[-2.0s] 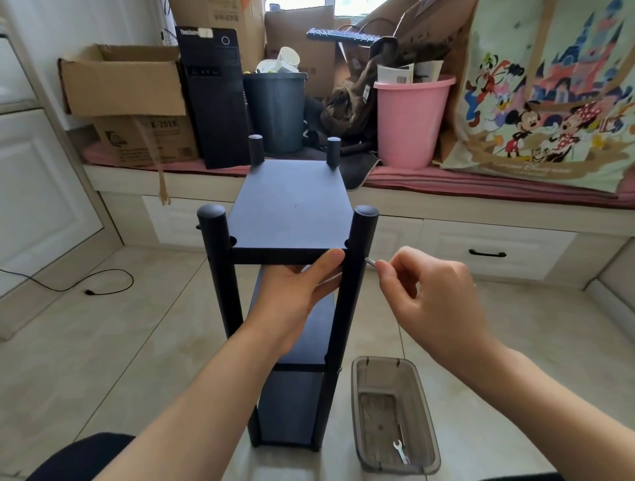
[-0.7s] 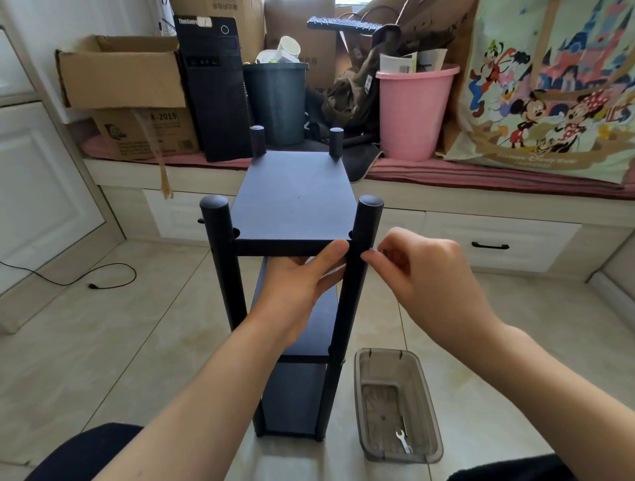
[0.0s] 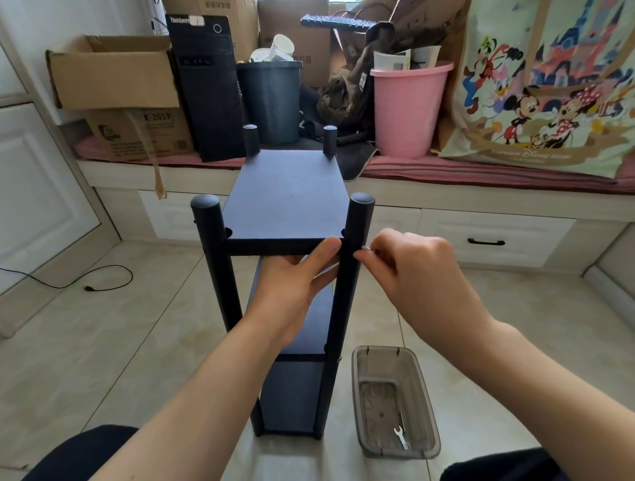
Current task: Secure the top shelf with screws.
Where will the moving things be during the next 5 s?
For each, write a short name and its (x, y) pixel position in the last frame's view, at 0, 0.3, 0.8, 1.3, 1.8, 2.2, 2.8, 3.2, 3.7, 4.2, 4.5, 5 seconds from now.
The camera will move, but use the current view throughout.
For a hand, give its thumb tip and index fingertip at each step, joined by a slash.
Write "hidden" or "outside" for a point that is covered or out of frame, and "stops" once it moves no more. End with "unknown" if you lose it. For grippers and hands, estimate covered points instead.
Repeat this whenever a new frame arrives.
left hand: (334, 239)/(329, 222) (333, 241)/(327, 222) (334, 244)/(329, 224) (335, 243)/(328, 222) (335, 235)/(331, 216) (333, 232)/(334, 215) (334, 232)/(338, 221) (334, 226)/(330, 212) stops
right hand: (358, 251)/(379, 266) (354, 249)/(370, 267) (376, 260)/(388, 269) (363, 250)/(367, 271) (373, 245)/(384, 270) (362, 254)/(373, 257) (365, 260)/(375, 260) (367, 258)/(374, 253) (369, 256)/(375, 253) (363, 255)/(367, 260) (360, 245)/(364, 258) (365, 253)/(361, 254)

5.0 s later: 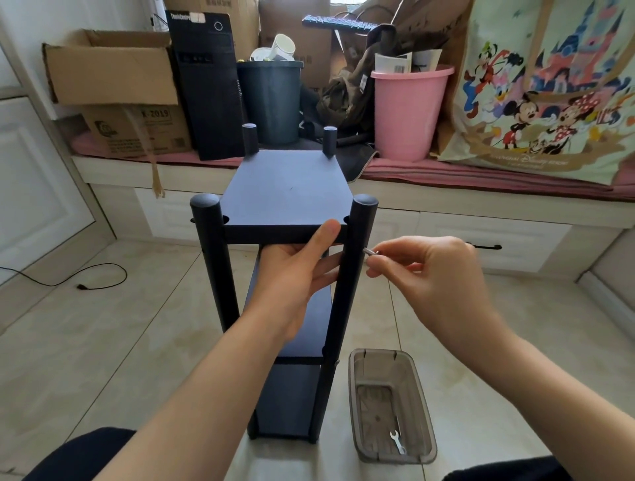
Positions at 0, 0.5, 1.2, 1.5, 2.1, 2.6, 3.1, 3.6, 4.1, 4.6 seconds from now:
black three-tier shelf rack: (287, 273) (284, 274) (283, 257) (284, 253) (282, 254) (285, 265) stops
left hand: (333, 226)/(332, 216) (330, 226)/(333, 223) (331, 236)/(342, 239) (331, 234)/(347, 240) (330, 228)/(342, 225) (330, 243)/(342, 246) (334, 237)/(341, 229) (335, 240)/(347, 238) (334, 239)/(343, 230) (336, 241)/(345, 235)
right hand: (367, 256)/(364, 257) (371, 256)/(377, 264) (370, 255)/(373, 253) (362, 256)/(362, 253) (358, 256)/(351, 195) (361, 261)/(353, 196) (366, 256)/(363, 202) (362, 261)/(362, 219) (364, 256)/(361, 224) (361, 256)/(365, 232)

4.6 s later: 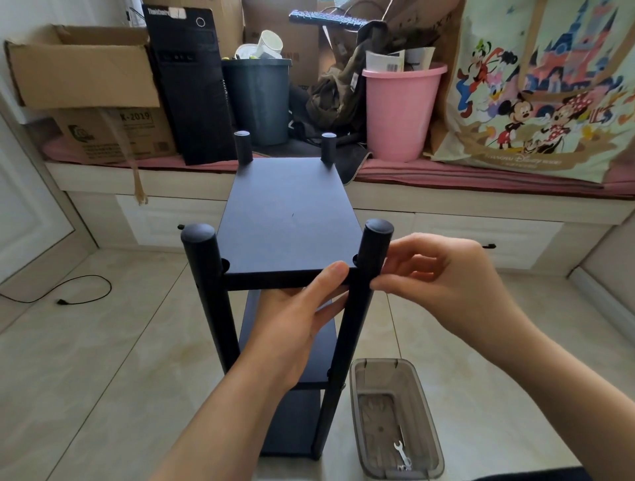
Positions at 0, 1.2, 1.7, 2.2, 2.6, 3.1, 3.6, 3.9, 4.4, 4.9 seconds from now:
black three-tier shelf rack: (290, 295) (269, 308) (274, 303) (275, 302) (290, 296) (309, 283) (316, 281) (316, 281) (298, 291) (251, 313)
translucent gray plastic bin: (395, 419) (395, 419) (395, 419) (395, 419) (395, 419) (395, 419) (399, 424) (402, 423) (409, 429) (409, 429)
left hand: (345, 270)/(354, 261) (323, 263)/(302, 256) (352, 279)/(309, 237) (345, 272)/(308, 244) (350, 262)/(317, 246) (364, 252)/(331, 242) (365, 252)/(331, 245) (366, 251)/(331, 245) (374, 259)/(340, 237) (326, 249)/(300, 220)
right hand: (372, 285)/(376, 258) (337, 272)/(319, 238) (326, 238)/(313, 260) (375, 308)/(366, 319) (399, 393)/(400, 402) (403, 443)/(398, 440) (402, 444)/(390, 439) (406, 443)/(394, 439) (378, 389)/(375, 387) (337, 291)/(335, 289)

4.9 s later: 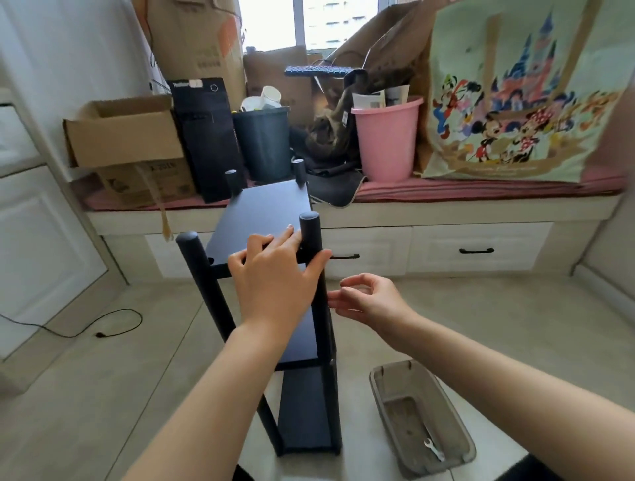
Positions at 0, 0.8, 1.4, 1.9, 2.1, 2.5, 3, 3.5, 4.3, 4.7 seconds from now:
black three-tier shelf rack: (276, 301) (209, 311) (214, 356) (220, 376) stops
small metal nut: hidden hidden hidden hidden hidden hidden (194, 446) (178, 455) hidden hidden
left hand: (328, 248)/(307, 230) (143, 275)/(142, 283) (121, 418)/(130, 420) (146, 470)/(146, 467) (147, 474)/(142, 462) (147, 476)/(133, 456) outside/(156, 442) outside/(159, 454) outside/(159, 442) outside/(159, 443)
right hand: (342, 286)/(340, 285) (225, 304)/(223, 310) (207, 369)/(210, 376) (216, 394)/(220, 402) (216, 396)/(221, 403) (188, 424)/(193, 426) (190, 447)/(196, 446) (179, 453)/(173, 458) outside outside

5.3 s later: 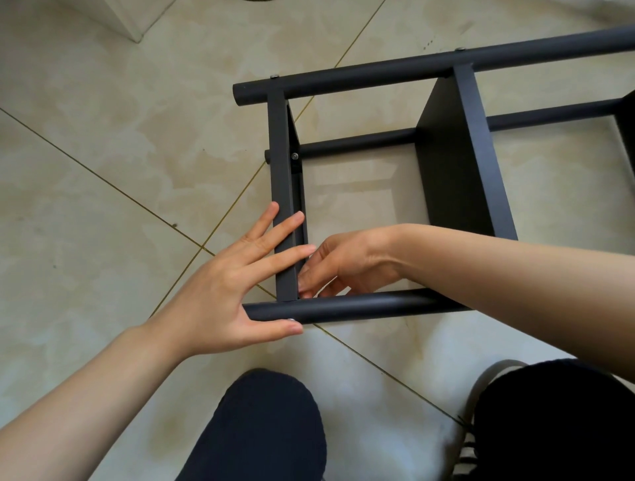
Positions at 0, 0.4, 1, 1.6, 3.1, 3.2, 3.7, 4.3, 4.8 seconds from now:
black three-tier shelf rack: (461, 180) (462, 180) (461, 180) (461, 180) (462, 180) (462, 180) (463, 181) (485, 198) (509, 203)
left hand: (304, 319)/(311, 243) (305, 319)/(312, 245) (306, 318)/(314, 248) (307, 320)/(313, 256) (307, 321)/(311, 255) (306, 320)/(312, 256) (306, 319)/(312, 251) (299, 320)/(280, 234) (298, 306)/(292, 267)
right hand: (293, 288)/(297, 298) (292, 290)/(292, 301) (293, 288)/(294, 298) (293, 290)/(296, 298) (294, 290)/(293, 298) (293, 290)/(293, 299) (294, 290)/(294, 298) (354, 312)/(345, 301) (397, 290)/(393, 280)

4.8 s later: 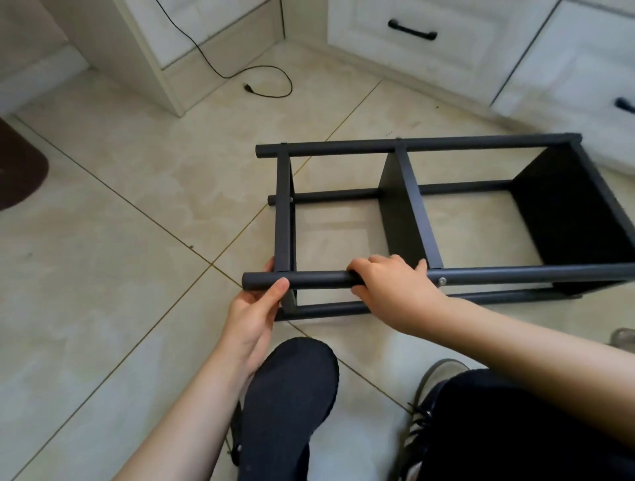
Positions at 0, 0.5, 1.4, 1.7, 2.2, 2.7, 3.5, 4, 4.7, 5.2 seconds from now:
black three-tier shelf rack: (417, 226) (446, 192) hidden hidden hidden hidden outside hidden hidden hidden
left hand: (286, 288)/(283, 268) (294, 231)/(280, 199) unknown
right hand: (352, 280)/(351, 277) (370, 236)/(365, 240) unknown

